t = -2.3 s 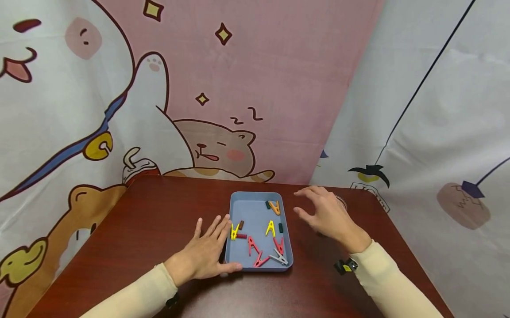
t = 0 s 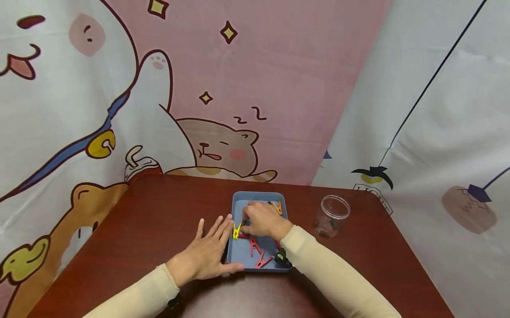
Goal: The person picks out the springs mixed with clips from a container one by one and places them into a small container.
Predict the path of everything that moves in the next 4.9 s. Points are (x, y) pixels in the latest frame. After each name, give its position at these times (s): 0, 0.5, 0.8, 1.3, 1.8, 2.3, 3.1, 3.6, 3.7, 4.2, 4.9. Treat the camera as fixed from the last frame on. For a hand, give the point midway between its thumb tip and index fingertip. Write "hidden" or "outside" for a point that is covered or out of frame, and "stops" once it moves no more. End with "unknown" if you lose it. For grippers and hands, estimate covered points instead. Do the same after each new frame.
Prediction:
brown spring: (243, 223) (244, 222) (249, 218) (255, 215) (268, 213) (286, 209) (315, 200) (329, 201) stops
right hand: (248, 227) (249, 225) (253, 222) (260, 220) (274, 218) (292, 212) (322, 203) (334, 204) (335, 205) stops

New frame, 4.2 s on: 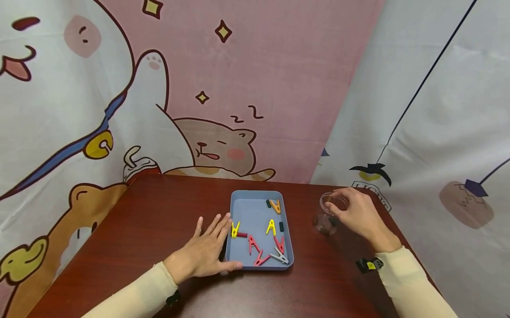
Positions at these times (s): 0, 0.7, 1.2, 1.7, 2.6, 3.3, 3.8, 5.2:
right hand: (336, 202) (336, 202) (335, 202) (329, 202) (304, 206) (282, 212) (266, 223) (247, 237)

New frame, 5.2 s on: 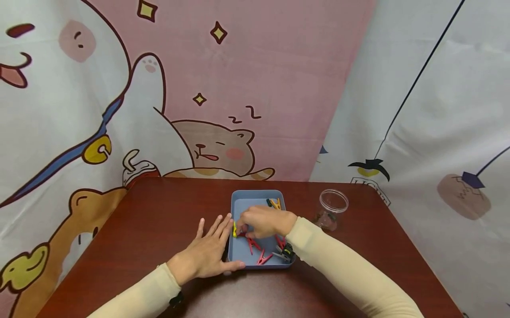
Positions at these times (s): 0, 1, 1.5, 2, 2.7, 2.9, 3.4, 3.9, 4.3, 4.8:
red spring: (242, 234) (243, 229) (244, 228) (246, 227) (254, 223) (257, 221) (265, 218) (279, 211) (290, 207) (307, 200)
right hand: (248, 237) (246, 234) (247, 233) (249, 232) (257, 227) (261, 226) (269, 222) (283, 215) (296, 209) (312, 202)

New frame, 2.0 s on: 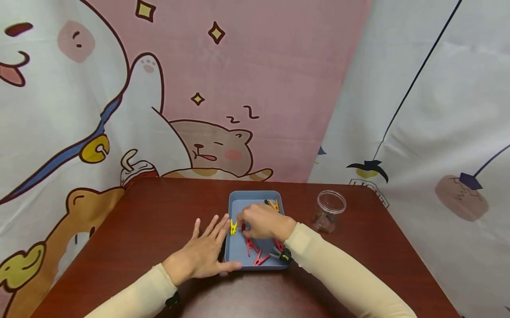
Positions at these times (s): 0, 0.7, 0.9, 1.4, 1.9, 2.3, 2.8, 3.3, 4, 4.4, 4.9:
red spring: (243, 227) (251, 223) (254, 221) (262, 219) (276, 211) (288, 207) (304, 201) (319, 196) (326, 198) (326, 198) hidden
right hand: (247, 232) (255, 227) (258, 226) (266, 223) (281, 215) (293, 209) (310, 203) (324, 198) (331, 201) stops

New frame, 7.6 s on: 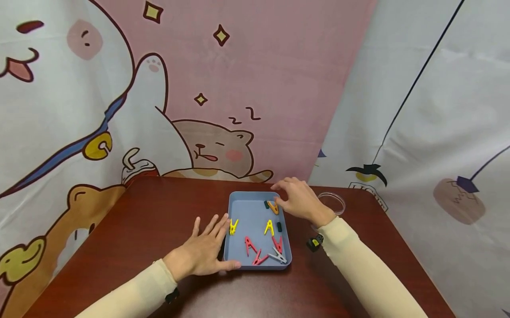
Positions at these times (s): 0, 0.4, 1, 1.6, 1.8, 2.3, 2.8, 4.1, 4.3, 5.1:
dark green spring: (266, 205) (266, 205) (266, 205) (266, 204) (266, 204) (267, 206) (266, 207) (267, 201) (270, 200) (286, 200)
right hand: (279, 195) (273, 198) (269, 202) (269, 207) (269, 208) (270, 210) (269, 210) (270, 204) (272, 204) (290, 202)

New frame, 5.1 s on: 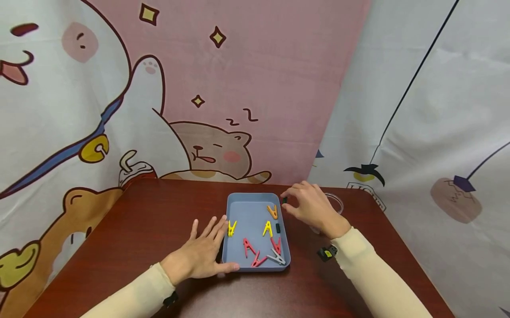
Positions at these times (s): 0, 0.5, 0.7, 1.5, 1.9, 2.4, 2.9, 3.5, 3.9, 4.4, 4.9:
dark green spring: (284, 201) (302, 199) (311, 201) (323, 201) hidden hidden hidden hidden hidden hidden hidden
right hand: (288, 203) (306, 202) (314, 203) (329, 204) (329, 204) (329, 204) (321, 204) (305, 206) (293, 210) (283, 220) (281, 227)

